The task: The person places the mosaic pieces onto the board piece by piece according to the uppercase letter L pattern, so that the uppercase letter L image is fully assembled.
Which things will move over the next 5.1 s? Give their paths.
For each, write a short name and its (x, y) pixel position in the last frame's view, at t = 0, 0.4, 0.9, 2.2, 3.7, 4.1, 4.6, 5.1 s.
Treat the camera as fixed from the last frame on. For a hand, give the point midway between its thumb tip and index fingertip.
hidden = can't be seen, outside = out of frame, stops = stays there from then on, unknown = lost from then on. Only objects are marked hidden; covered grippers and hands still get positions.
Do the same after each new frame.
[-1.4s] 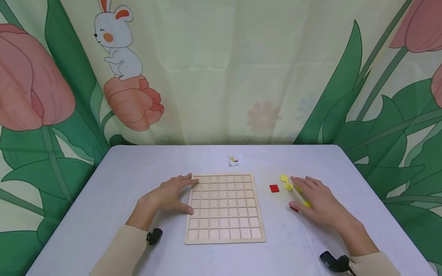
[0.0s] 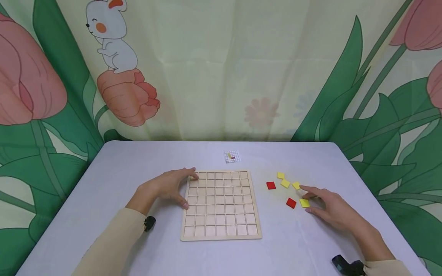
yellow square mosaic tile: (305, 203) (305, 202) (293, 191) (236, 178) (210, 180) stops
right hand: (306, 200) (307, 201) (295, 191) (238, 178) (211, 178) (212, 178) (215, 183) (236, 193)

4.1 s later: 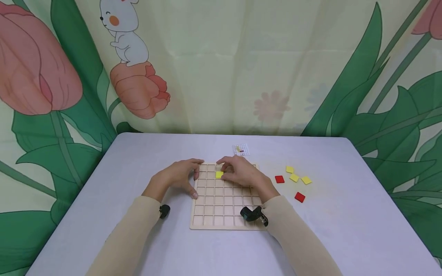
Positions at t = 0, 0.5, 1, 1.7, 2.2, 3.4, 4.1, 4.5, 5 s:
yellow square mosaic tile: (294, 178) (294, 178) (294, 178) (294, 178) (294, 178) (290, 168) (271, 161) (251, 168) (233, 170)
right hand: (220, 171) (224, 176) (244, 186) (281, 179) (298, 173) (290, 165) (269, 160) (247, 167) (230, 171)

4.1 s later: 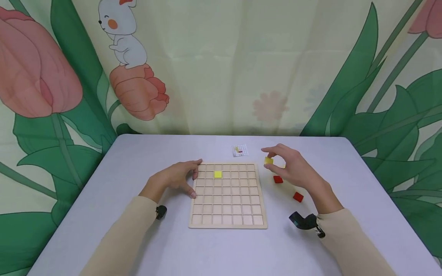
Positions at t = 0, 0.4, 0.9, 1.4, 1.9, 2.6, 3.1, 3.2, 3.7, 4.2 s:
yellow square mosaic tile: (269, 161) (248, 168) (231, 171) (221, 175) (217, 178) stops
right hand: (266, 160) (245, 167) (228, 171) (219, 173) (215, 176) (214, 179) (219, 177) (222, 177) (236, 174) (258, 174)

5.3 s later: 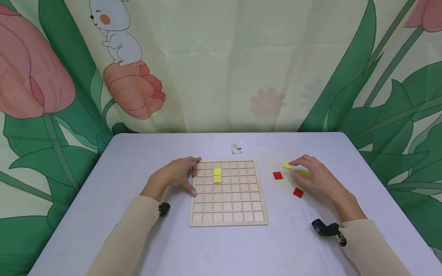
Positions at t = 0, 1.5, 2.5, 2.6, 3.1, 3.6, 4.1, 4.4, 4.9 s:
yellow square mosaic tile: (304, 175) (303, 174) (289, 168) (286, 168) (273, 169) (257, 170) (242, 170) (234, 170) (222, 176)
right hand: (294, 171) (304, 173) (291, 166) (289, 166) (274, 167) (258, 168) (243, 169) (234, 170) (222, 175)

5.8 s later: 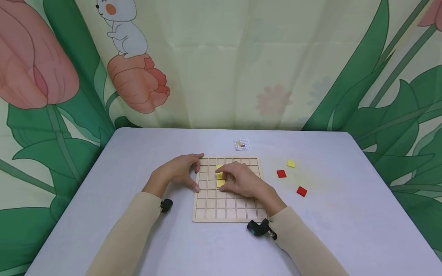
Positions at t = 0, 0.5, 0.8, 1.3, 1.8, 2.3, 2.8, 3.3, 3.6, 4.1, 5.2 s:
right hand: (220, 182) (224, 173) (232, 172) (247, 173) (261, 168) (277, 163) (286, 165) (290, 166) (293, 165) (293, 165) (286, 163)

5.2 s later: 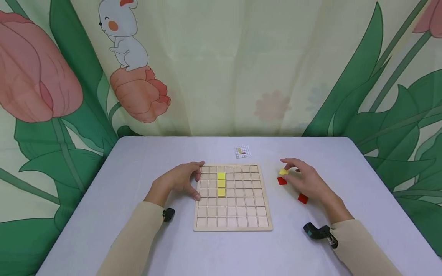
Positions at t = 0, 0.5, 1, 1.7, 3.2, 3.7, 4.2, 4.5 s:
yellow square mosaic tile: (283, 172) (274, 169) (272, 170) (254, 170) (231, 180) (224, 193) (223, 200) (222, 200)
right hand: (286, 169) (276, 165) (274, 167) (256, 166) (232, 177) (222, 190) (221, 197) (220, 198)

